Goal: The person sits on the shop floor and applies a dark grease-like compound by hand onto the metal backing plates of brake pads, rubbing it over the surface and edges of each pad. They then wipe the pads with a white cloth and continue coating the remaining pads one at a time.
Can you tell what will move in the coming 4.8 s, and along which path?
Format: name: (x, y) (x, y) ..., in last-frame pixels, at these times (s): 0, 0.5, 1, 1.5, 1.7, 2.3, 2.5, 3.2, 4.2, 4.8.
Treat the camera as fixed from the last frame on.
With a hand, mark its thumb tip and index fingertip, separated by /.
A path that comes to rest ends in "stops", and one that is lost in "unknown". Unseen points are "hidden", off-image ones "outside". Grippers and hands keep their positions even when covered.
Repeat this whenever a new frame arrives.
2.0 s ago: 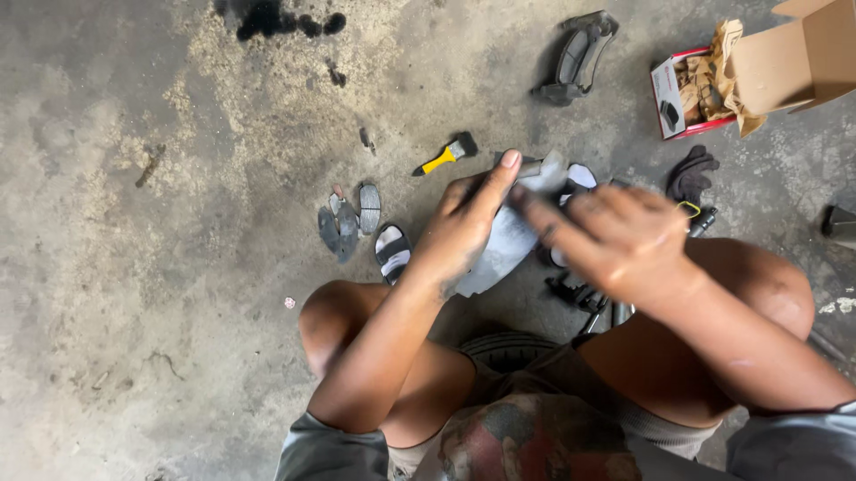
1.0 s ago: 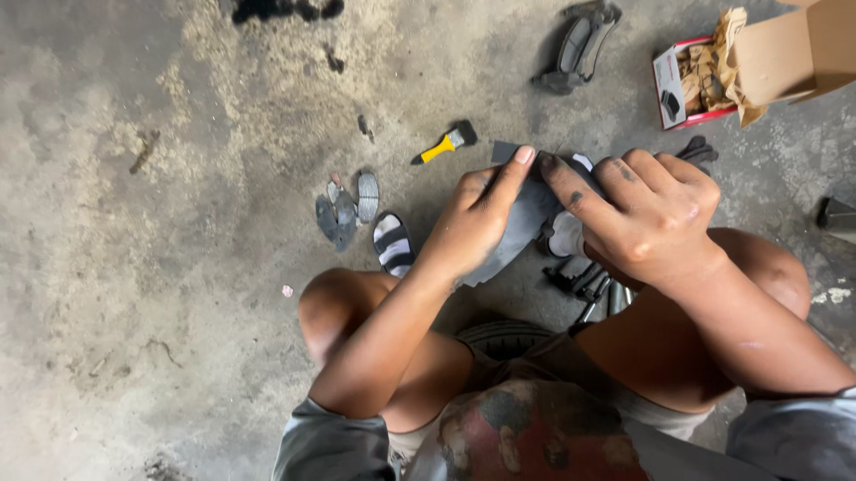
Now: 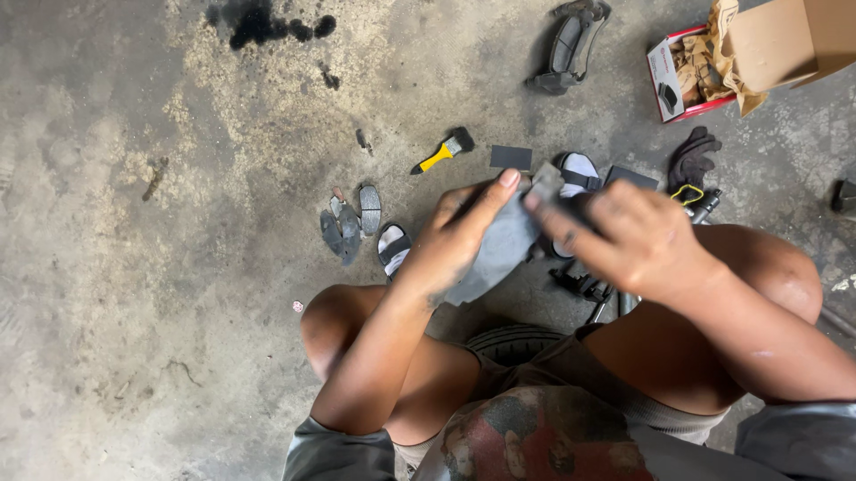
grey metal brake pad shim: (502, 244) (501, 253) (504, 250) (501, 249) (502, 248) (507, 242) (507, 250) (499, 255) (519, 238) (514, 176)
folded dark sandpaper piece: hidden hidden hidden hidden hidden hidden (574, 205) (537, 242) (645, 151) (627, 145)
left hand: (511, 183)/(535, 203) (505, 196)/(536, 201) (502, 199)/(526, 207) (500, 191)/(520, 201) (511, 194)/(536, 207) (501, 186)/(513, 197) (519, 201)/(537, 204) (520, 208)/(535, 212) (521, 182)/(540, 181) (484, 148)/(511, 138)
right hand: (580, 221)/(533, 196) (580, 230)/(540, 201) (591, 225)/(556, 183) (579, 235)/(539, 204) (577, 237)/(536, 201) (603, 220)/(565, 184) (583, 248)/(542, 216) (576, 247)/(540, 231) (636, 169)/(623, 153) (620, 159)/(611, 134)

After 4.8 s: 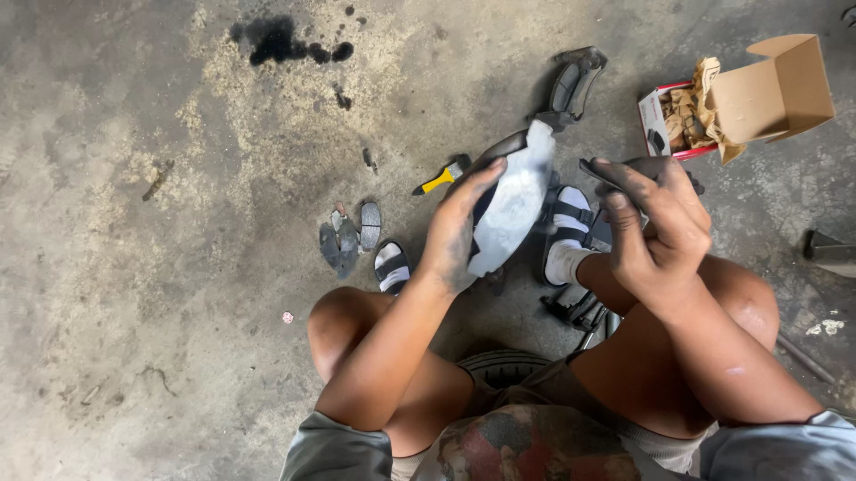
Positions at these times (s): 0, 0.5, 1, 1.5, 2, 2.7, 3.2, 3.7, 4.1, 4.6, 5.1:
grey metal brake pad shim: (514, 200) (540, 195) (483, 171) (481, 181) (484, 191) (491, 188) (481, 198) (507, 205) (500, 209) stops
folded dark sandpaper piece: (621, 178) (625, 159) (589, 140) (532, 200) (554, 176) (559, 203) (573, 211) (583, 211) (577, 210) (573, 212) (578, 201)
left hand: (488, 172)/(513, 165) (425, 170)/(442, 153) (453, 163)/(483, 148) (475, 177)/(494, 172) (491, 192)/(492, 163) (491, 180)/(509, 173) (512, 185)/(530, 148) (563, 221)/(561, 186) (554, 216)/(553, 182) (548, 206)/(552, 178) (547, 202)/(540, 200)
right hand: (614, 190)/(607, 167) (613, 168)/(596, 156) (582, 174)/(578, 147) (559, 234)/(524, 181) (572, 218)/(536, 168) (550, 221)/(540, 187) (572, 222)/(579, 177) (580, 222)/(584, 178) (574, 221)/(584, 174) (568, 220)/(571, 186) (564, 223)/(563, 185)

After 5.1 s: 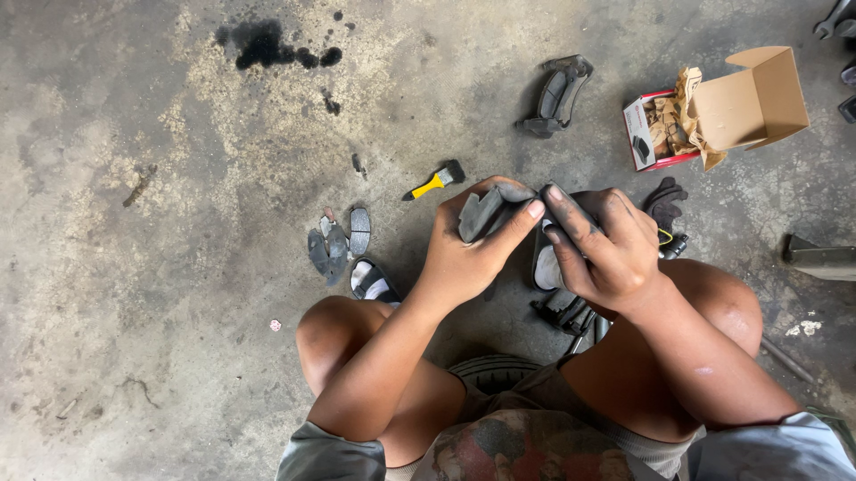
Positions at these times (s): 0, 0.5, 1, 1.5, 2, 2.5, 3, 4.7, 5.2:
grey metal brake pad shim: (490, 210) (467, 200) (482, 188) (484, 196) (481, 198) (497, 201) (394, 167) hidden hidden
folded dark sandpaper piece: (567, 207) (567, 206) (551, 194) (564, 197) (577, 203) (610, 185) (517, 136) hidden hidden
left hand: (537, 208)/(530, 207) (462, 161)/(507, 179) (478, 173)/(496, 142) (484, 186)/(500, 176) (488, 188)/(502, 172) (488, 190)/(508, 155) (373, 158)/(391, 126) unknown
right hand: (553, 229)/(553, 191) (556, 218)/(547, 190) (537, 217)/(527, 185) (545, 220)/(529, 196) (570, 221)/(557, 196) (595, 208)/(582, 176) (529, 148)/(512, 127) (484, 132)/(468, 102) unknown

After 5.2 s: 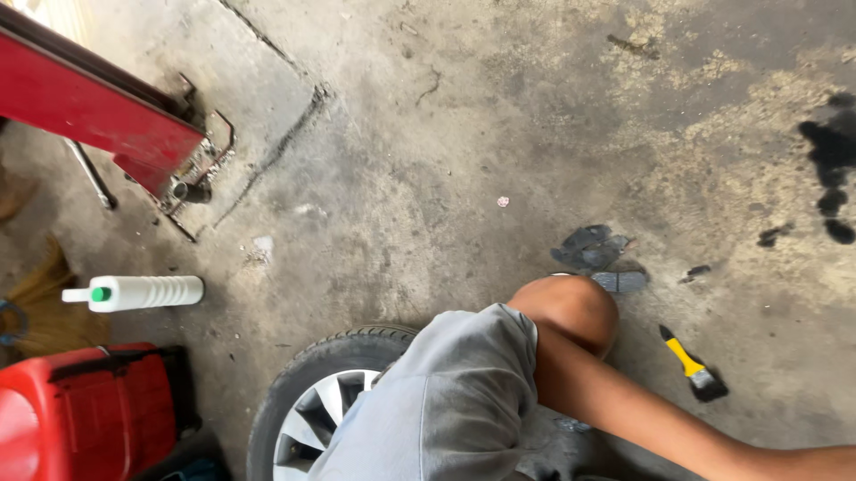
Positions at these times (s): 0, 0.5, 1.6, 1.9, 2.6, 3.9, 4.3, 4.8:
grey metal brake pad shim: hidden hidden outside (753, 479) (732, 458) (749, 469) stops

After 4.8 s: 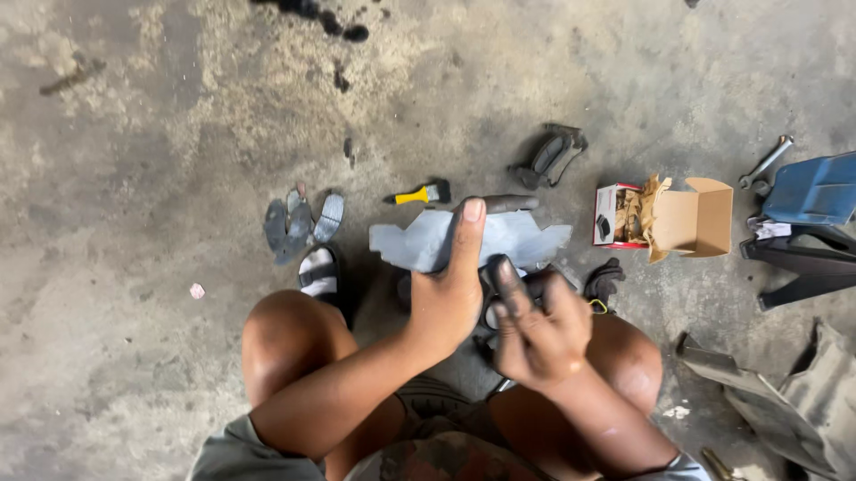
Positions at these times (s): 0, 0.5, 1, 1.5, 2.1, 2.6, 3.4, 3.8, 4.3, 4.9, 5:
grey metal brake pad shim: (469, 240) (471, 234) (473, 235) (471, 238) (464, 238) (464, 247) (472, 250) (469, 247) (436, 225) (416, 220) (405, 216)
folded dark sandpaper piece: (514, 278) (532, 262) (540, 263) (536, 268) (557, 267) (549, 283) (553, 280) (551, 279) (584, 246) (457, 269) (483, 239)
left hand: (476, 221)/(494, 221) (478, 209)/(492, 223) (480, 209)/(494, 223) (480, 214)/(493, 219) (472, 209)/(487, 213) (481, 221)/(487, 232) (488, 222)/(494, 233) (487, 221)/(494, 225) (423, 201)/(452, 200) (373, 201)/(423, 189) (362, 210)/(411, 185)
right hand: (522, 291)/(523, 258) (542, 276)/(547, 243) (545, 273)/(549, 241) (551, 273)/(554, 253) (557, 278)/(562, 246) (543, 304)/(550, 275) (547, 305)/(547, 277) (553, 293)/(551, 263) (567, 239)/(570, 214) (456, 277)/(464, 235) (466, 265)/(476, 223)

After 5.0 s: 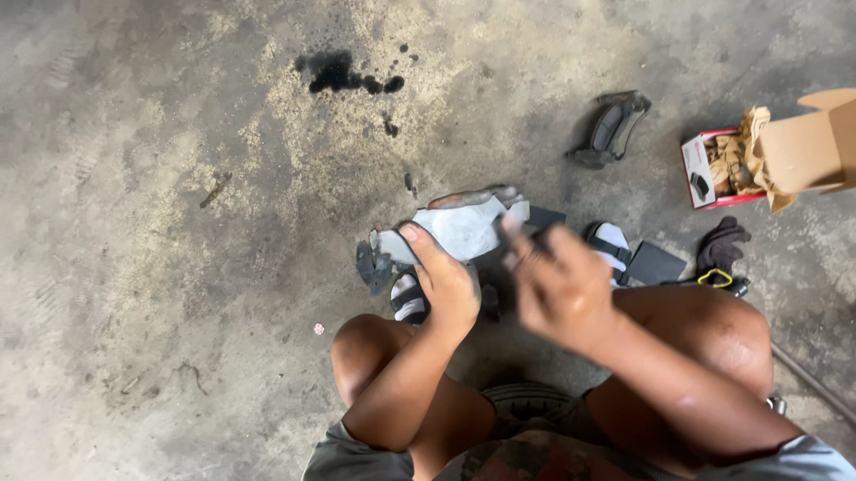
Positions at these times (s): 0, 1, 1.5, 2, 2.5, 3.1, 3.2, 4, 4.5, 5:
grey metal brake pad shim: (452, 230) (464, 177) (496, 188) (520, 241) (514, 224) (502, 232) (502, 237) (518, 233) (518, 240) (513, 227)
folded dark sandpaper piece: (519, 234) (540, 221) (551, 231) (597, 224) (512, 281) (510, 284) (530, 260) (534, 251) (536, 257) (521, 266)
left hand: (411, 234)/(453, 200) (444, 179)/(447, 174) (482, 193)/(474, 193) (468, 211)/(516, 199) (453, 249)/(476, 232) (453, 254)/(493, 220) (454, 250)/(492, 219) (479, 248)/(509, 209) (465, 245)/(503, 224) (451, 238)/(482, 225)
right hand: (512, 262)/(504, 221) (538, 235)/(532, 207) (557, 224)/(552, 241) (585, 234)/(596, 253) (537, 286)/(519, 249) (514, 306)/(493, 274) (515, 298)/(503, 263) (527, 286)/(508, 256) (516, 284)/(500, 257) (518, 291)/(492, 258)

